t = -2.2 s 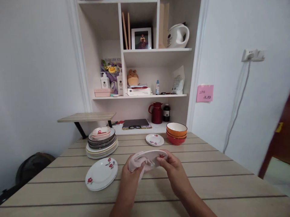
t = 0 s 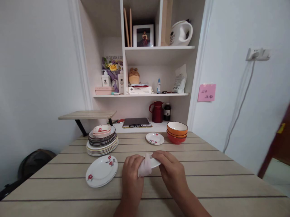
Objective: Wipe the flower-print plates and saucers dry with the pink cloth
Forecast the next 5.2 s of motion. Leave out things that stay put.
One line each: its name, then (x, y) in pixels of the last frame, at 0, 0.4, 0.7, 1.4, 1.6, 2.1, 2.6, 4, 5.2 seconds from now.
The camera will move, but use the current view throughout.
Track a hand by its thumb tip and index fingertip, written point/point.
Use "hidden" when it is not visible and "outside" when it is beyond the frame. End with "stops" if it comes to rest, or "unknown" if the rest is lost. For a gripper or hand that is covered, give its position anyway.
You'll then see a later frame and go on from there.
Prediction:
white flower-print plate: (150, 163) (150, 157) (149, 158) (150, 161) (149, 159) stops
pink cloth: (145, 167) (137, 161) (138, 162) (144, 166) (140, 163) (138, 162) (143, 166) (140, 161) (159, 173)
left hand: (138, 170)/(146, 160) (145, 159)/(142, 152) (145, 159)/(142, 155) (139, 168)/(145, 161) (143, 166)/(143, 157) (146, 159)/(142, 152) (139, 168)/(144, 160) (145, 159)/(140, 151) (151, 177)/(160, 160)
right hand: (162, 161)/(152, 156) (157, 158)/(155, 157) (156, 157)/(154, 155) (159, 160)/(153, 157) (158, 158)/(155, 157) (157, 156)/(154, 152) (159, 160)/(153, 148) (158, 154)/(154, 151) (154, 157)/(148, 157)

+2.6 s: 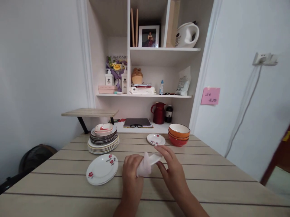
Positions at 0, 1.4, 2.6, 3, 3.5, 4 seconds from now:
white flower-print plate: (151, 160) (151, 157) (150, 159) (144, 168) (149, 162) (142, 172)
pink cloth: (144, 166) (142, 161) (160, 174) (141, 157) (155, 170) (139, 157)
left hand: (140, 168)/(146, 160) (147, 160)/(142, 151) (151, 178)/(162, 161) (133, 164)/(136, 147) (147, 175)/(158, 161) (134, 166)/(137, 147)
right hand: (161, 161)/(156, 149) (160, 155)/(156, 152) (155, 158)/(149, 157) (150, 160)/(144, 161) (158, 155)/(153, 155) (149, 159)/(143, 160)

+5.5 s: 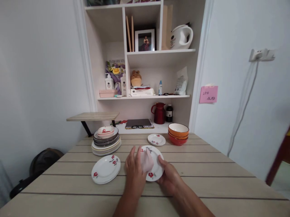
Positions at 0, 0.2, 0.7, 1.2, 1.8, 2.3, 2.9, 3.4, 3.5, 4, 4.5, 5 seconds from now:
white flower-print plate: (150, 163) (152, 160) (145, 169) (154, 159) (152, 163) (154, 160) (157, 158) (152, 162) (155, 159) (151, 162) (148, 169) (151, 163)
pink cloth: (146, 161) (150, 159) (145, 157) (148, 158) (150, 161) (156, 166) (158, 166) (159, 167) (159, 167) (161, 168) (148, 160) (158, 167)
left hand: (142, 167)/(141, 149) (144, 165)/(148, 157) (139, 163)/(143, 153) (141, 166)/(147, 158) (143, 168)/(148, 162) (148, 172)/(157, 165) (148, 173)/(157, 165) (147, 174)/(158, 166) (147, 173)/(157, 165) (150, 175)/(161, 167) (141, 169)/(147, 160) (147, 174)/(157, 165)
right hand: (157, 156)/(152, 157) (160, 155)/(153, 156) (152, 158)/(145, 161) (161, 153)/(155, 155) (158, 156)/(153, 157) (161, 154)/(156, 156) (164, 153)/(159, 154) (159, 156)/(155, 158) (161, 154)/(157, 156) (157, 156)/(153, 159) (152, 159)/(148, 163) (157, 157)/(153, 159)

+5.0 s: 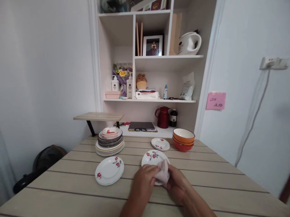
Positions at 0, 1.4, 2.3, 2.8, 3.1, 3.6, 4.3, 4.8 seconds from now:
white flower-print plate: (155, 167) (156, 167) (152, 174) (156, 167) (154, 169) (153, 172) (156, 167) (162, 163)
pink cloth: (162, 172) (157, 168) (159, 172) (158, 170) (168, 182) (158, 172) (166, 182) (164, 181)
left hand: (151, 178)/(161, 170) (148, 176)/(158, 168) (151, 179)/(162, 171) (149, 177)/(158, 169) (159, 187)/(171, 180) (152, 180)/(162, 172) (157, 187)/(167, 180) (155, 185)/(166, 178)
right hand: (161, 162)/(158, 163) (163, 160)/(157, 162) (158, 163)/(153, 167) (163, 160)/(158, 162) (161, 161)/(155, 167) (160, 162)/(155, 165) (162, 161)/(158, 165) (168, 158)/(163, 160)

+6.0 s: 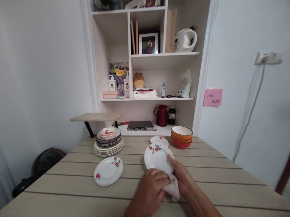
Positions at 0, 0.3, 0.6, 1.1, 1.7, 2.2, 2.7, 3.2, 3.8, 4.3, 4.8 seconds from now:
white flower-print plate: (157, 162) (155, 163) (158, 161) (153, 166) (153, 166) (158, 161) (161, 160) (150, 175) (155, 165) (152, 173) (149, 176)
pink cloth: (172, 187) (166, 183) (171, 186) (167, 185) (166, 183) (165, 180) (170, 182) (149, 166) (163, 170) (155, 163) (147, 160)
left hand: (165, 191)/(174, 183) (161, 186)/(169, 178) (167, 192)/(174, 182) (165, 190)/(170, 180) (164, 187)/(167, 177) (160, 183)/(166, 174) (165, 190)/(172, 177) (143, 168)/(146, 160) (156, 174)/(163, 168) (147, 169)/(154, 162) (141, 167)/(147, 160)

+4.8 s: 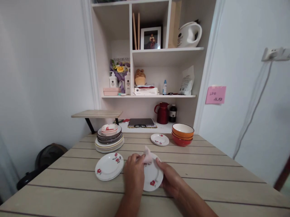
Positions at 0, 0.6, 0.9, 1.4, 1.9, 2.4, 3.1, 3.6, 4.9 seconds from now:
white flower-print plate: (149, 172) (152, 168) (156, 162) (153, 169) (159, 162) (161, 158) (153, 166) (152, 168) (156, 162)
pink cloth: (147, 157) (150, 157) (164, 165) (160, 162) (161, 158) (165, 156) (156, 162) (149, 163) (151, 159)
left hand: (141, 163)/(147, 156) (143, 163)/(149, 156) (154, 168)/(164, 164) (152, 167)/(160, 159) (151, 169)/(160, 156) (169, 182)/(171, 165) (157, 173)/(154, 159) (147, 167)/(150, 162) (150, 168)/(156, 161)
right hand: (155, 158)/(150, 164) (158, 156)/(153, 160) (162, 154)/(157, 156) (157, 158)/(153, 160) (165, 152)/(159, 153) (166, 152)/(159, 152) (159, 153)/(154, 157) (157, 155)/(152, 158) (163, 153)/(157, 155)

